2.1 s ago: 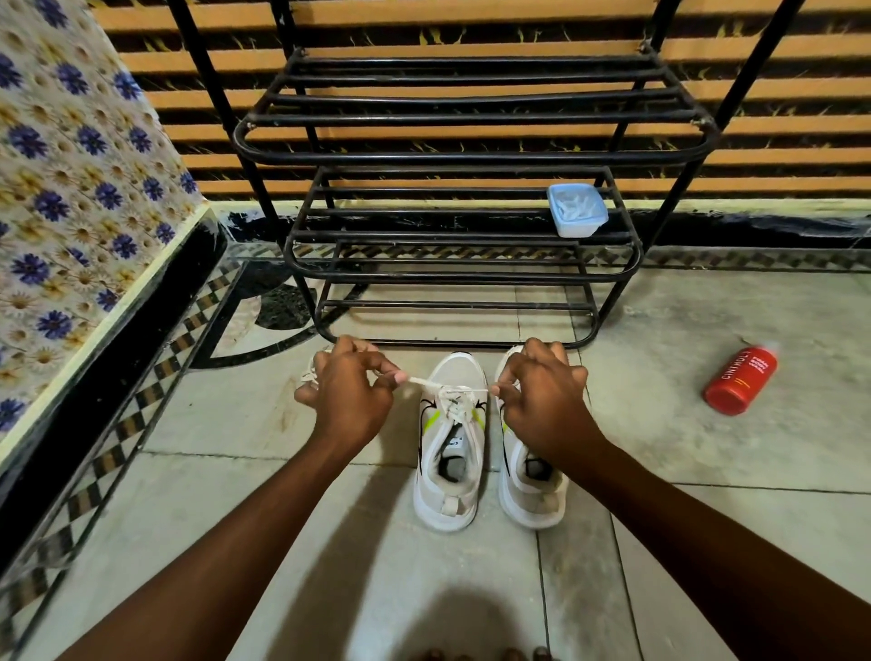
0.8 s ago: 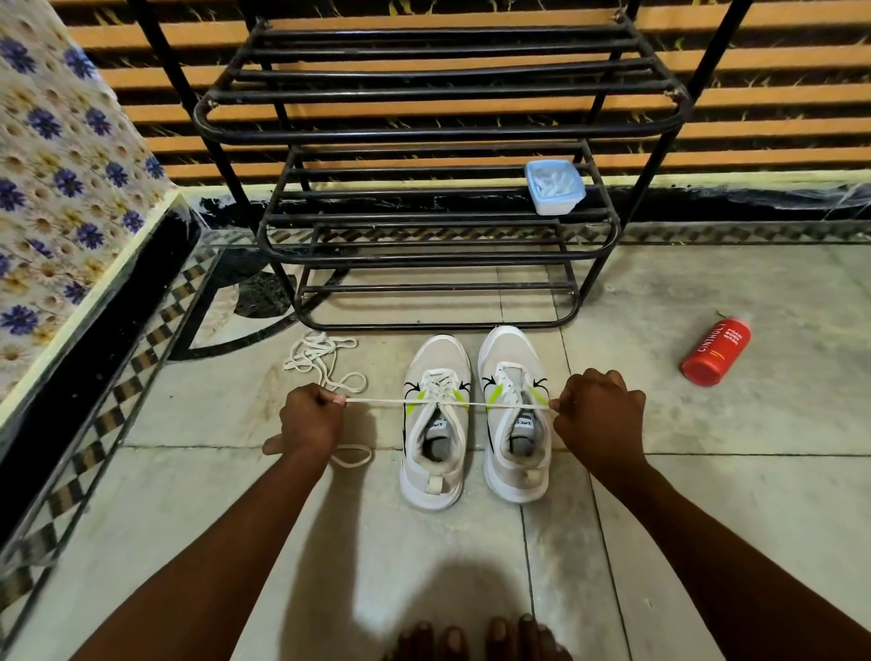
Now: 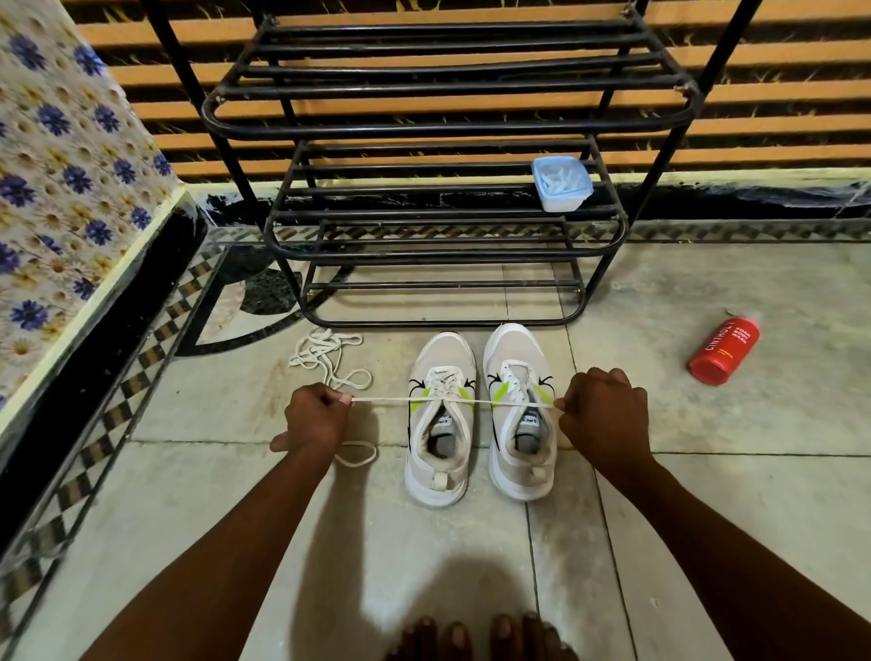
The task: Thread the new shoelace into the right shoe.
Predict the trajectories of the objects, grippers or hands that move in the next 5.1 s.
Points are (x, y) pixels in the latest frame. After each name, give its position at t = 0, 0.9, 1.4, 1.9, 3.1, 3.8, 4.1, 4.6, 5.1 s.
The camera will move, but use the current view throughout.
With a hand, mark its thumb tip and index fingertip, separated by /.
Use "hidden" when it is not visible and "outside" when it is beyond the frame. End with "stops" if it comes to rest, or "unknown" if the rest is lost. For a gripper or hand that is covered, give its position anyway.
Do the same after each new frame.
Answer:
white shoelace: (442, 399) (444, 392) (448, 373) (441, 377) (438, 381) (442, 383) (444, 368) (452, 363) (449, 360)
left hand: (345, 399)/(347, 406) (405, 364)/(400, 383) (428, 376)/(429, 362) (446, 393)/(420, 333) (358, 355)/(370, 344) (394, 329)/(394, 331) (438, 326)/(437, 331) (444, 349)/(444, 349) (446, 362)/(443, 354)
right hand: (567, 408)/(571, 407) (511, 420)/(522, 435) (475, 353)/(468, 354) (461, 373)/(448, 369) (489, 343)/(482, 354) (483, 352)/(479, 355) (477, 351)/(453, 337) (470, 339)/(454, 325) (465, 343)/(438, 335)

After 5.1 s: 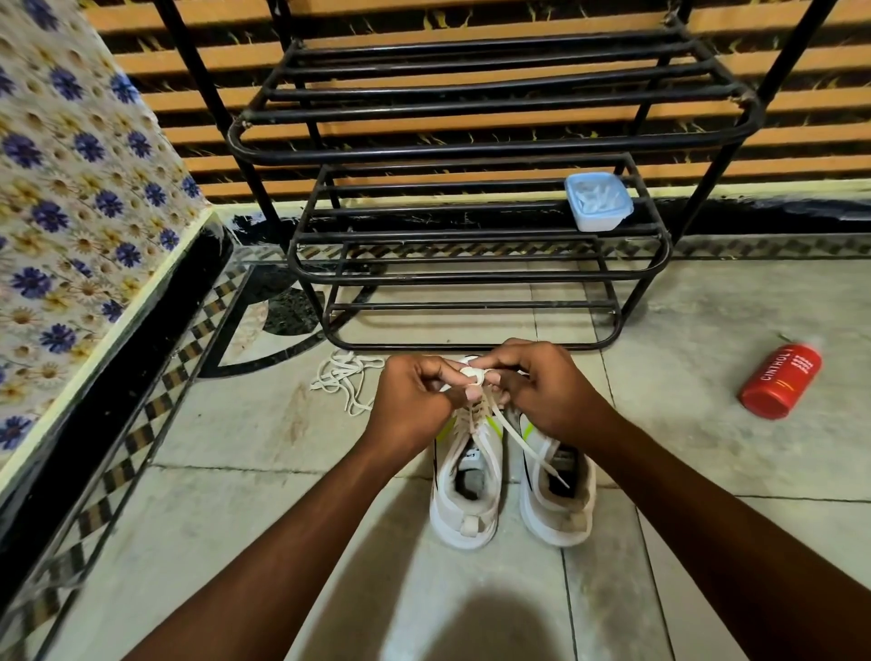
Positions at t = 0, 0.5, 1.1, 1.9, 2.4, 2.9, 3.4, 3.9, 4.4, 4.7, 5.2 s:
white shoelace: (479, 393) (470, 390) (469, 398) (470, 421) (469, 428) stops
left hand: (475, 394)/(473, 386) (444, 372)/(456, 357) (402, 400)/(437, 385) (384, 426)/(390, 413) (364, 430)/(372, 427) (361, 440)/(363, 427) (356, 443)/(357, 434) (350, 441)/(354, 434) (350, 441)/(353, 434) (349, 440)/(353, 433) (459, 469)/(432, 449)
right hand: (496, 374)/(468, 366) (485, 377)/(483, 370) (521, 381)/(517, 387) (565, 433)/(556, 422) (587, 423)/(590, 420) (589, 414)/(589, 399) (591, 416)/(599, 421) (601, 429)/(598, 431) (600, 434)/(598, 431) (603, 434)/(600, 426) (537, 424)/(543, 406)

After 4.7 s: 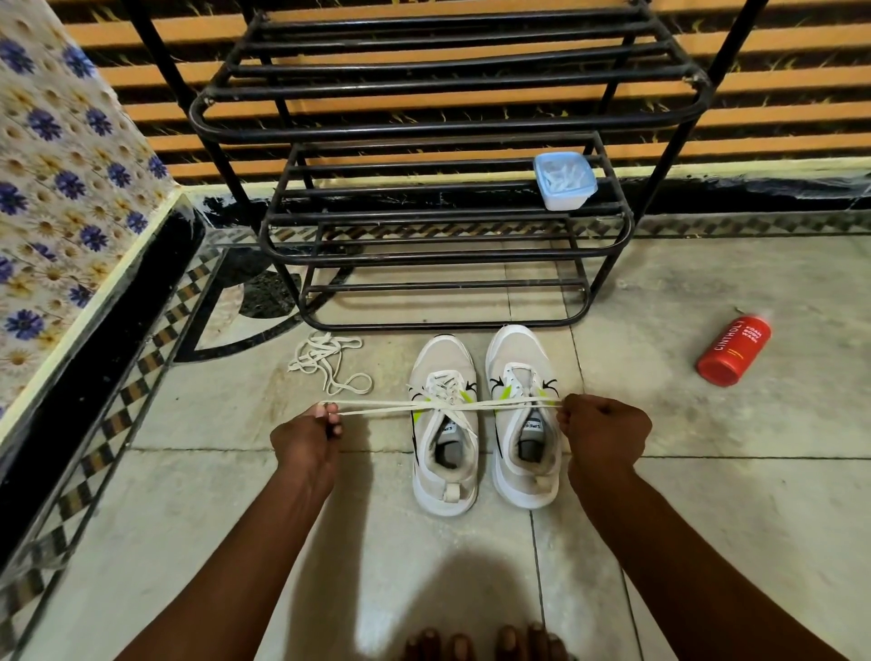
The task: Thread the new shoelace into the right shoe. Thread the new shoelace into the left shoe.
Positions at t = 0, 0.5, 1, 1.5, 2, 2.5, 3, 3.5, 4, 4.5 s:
white shoelace: (445, 406) (435, 406) (408, 398) (392, 438) stops
white shoelace: (327, 361) (327, 361) (327, 361) (327, 361) (324, 361) (340, 412) (377, 438) (394, 461) (379, 460) (354, 466)
left hand: (327, 417)/(331, 411) (432, 441)/(406, 423) (432, 422)/(407, 410) (308, 402)/(317, 402) (321, 385)/(327, 398) (313, 395)/(322, 393) (271, 503)/(276, 499) (394, 432)/(406, 431) (355, 432)/(358, 444) (323, 457)/(320, 435)
right hand: (566, 403)/(564, 396) (504, 395)/(510, 379) (457, 439)/(457, 406) (423, 417)/(430, 397) (429, 425)/(429, 392) (369, 434)/(331, 376) (365, 397)/(362, 400) (405, 408)/(400, 399) (398, 420)/(396, 417) (363, 417)/(356, 420)

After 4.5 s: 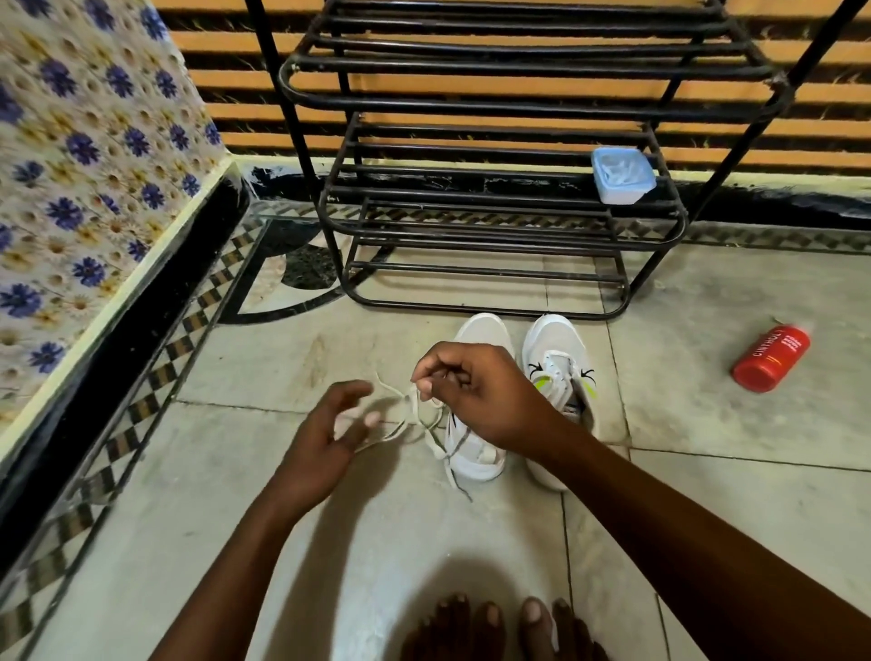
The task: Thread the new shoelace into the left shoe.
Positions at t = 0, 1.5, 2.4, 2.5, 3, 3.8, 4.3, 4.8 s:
white shoelace: (419, 423) (393, 449) (401, 450) (400, 451) (475, 486) (591, 495) (575, 485) (560, 478)
left hand: (376, 417)/(373, 396) (353, 426)/(355, 434) (401, 491)/(383, 441) (390, 469)/(379, 447) (452, 492)/(462, 494) (561, 444)/(555, 406) (556, 429)/(550, 407) (550, 354)/(547, 366)
right hand: (426, 379)/(420, 381) (495, 353)/(497, 353) (495, 391)/(489, 390) (491, 393)/(485, 393) (523, 384)/(519, 376) (624, 407)/(594, 399) (605, 381)/(591, 382) (596, 383)/(600, 351)

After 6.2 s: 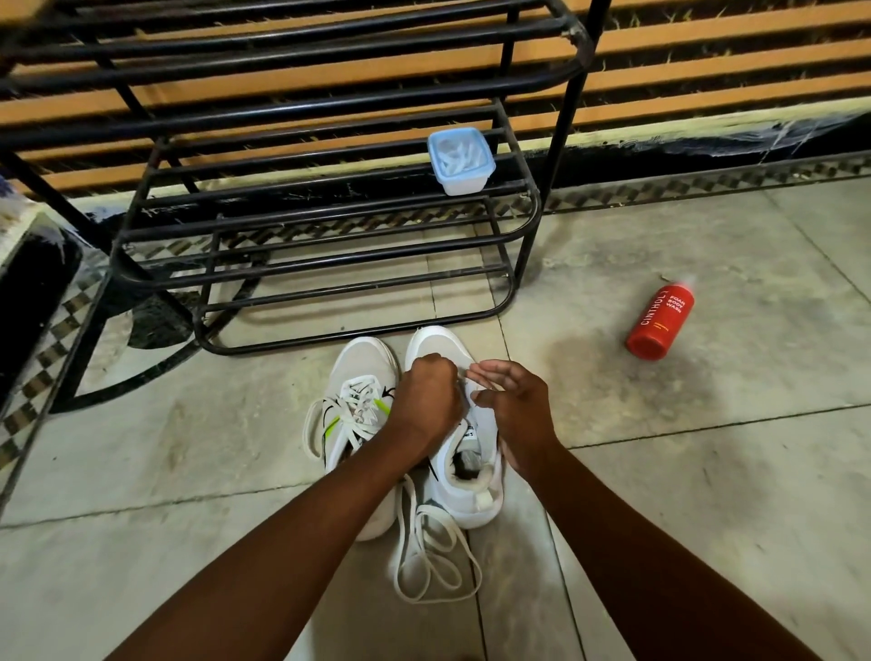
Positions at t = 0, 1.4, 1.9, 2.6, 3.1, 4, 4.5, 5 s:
white shoelace: (430, 534) (431, 538) (433, 538) (430, 534) (430, 536) (431, 535) (433, 517) (429, 528)
left hand: (453, 385)/(452, 389) (454, 389)/(454, 382) (450, 393)/(453, 384) (440, 385)/(450, 384) (453, 390)/(454, 377) (452, 407)/(452, 391) (451, 404)/(452, 390) (435, 404)/(447, 390)
right hand: (478, 402)/(481, 371) (463, 406)/(479, 390) (469, 404)/(475, 384) (470, 405)/(477, 385) (469, 404)/(474, 393) (502, 356)/(491, 356) (655, 322)/(665, 314) (478, 381)/(466, 370)

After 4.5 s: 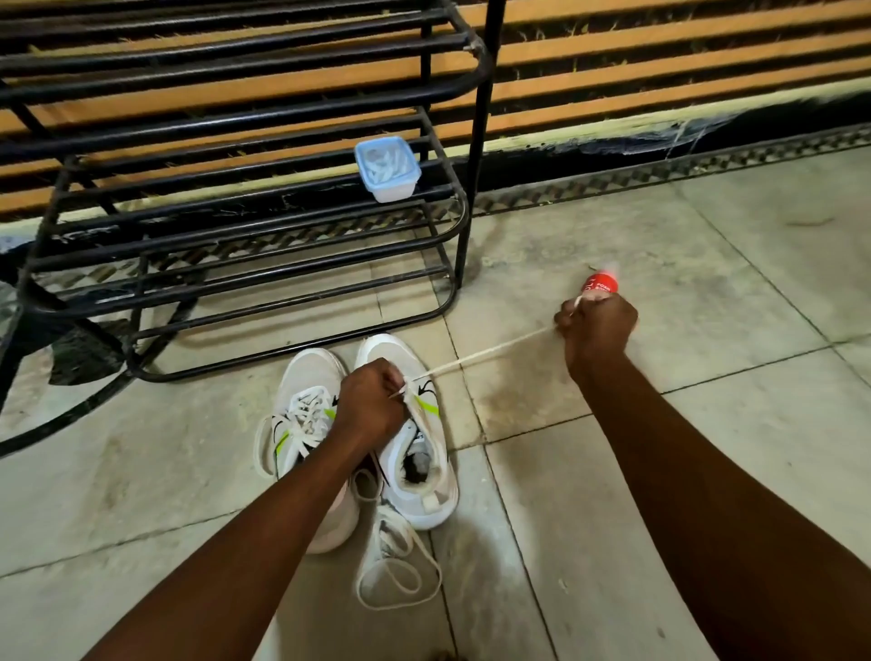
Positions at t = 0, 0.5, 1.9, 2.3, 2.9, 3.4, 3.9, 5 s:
white shoelace: (393, 518) (391, 529) (369, 428) (376, 294) (396, 345) (357, 349) (422, 322) (448, 367)
left hand: (403, 405)/(402, 392) (386, 407)/(397, 392) (389, 336)/(383, 326) (296, 314)/(299, 320) (210, 374)/(211, 381) (350, 331)/(351, 329) (299, 348)/(299, 358) (416, 424)/(389, 398)
right hand: (582, 308)/(589, 300) (426, 380)/(415, 371) (399, 386)/(385, 344) (403, 276)/(401, 276) (467, 297)/(453, 296) (358, 372)/(359, 364) (470, 289)/(478, 309) (402, 381)/(409, 384)

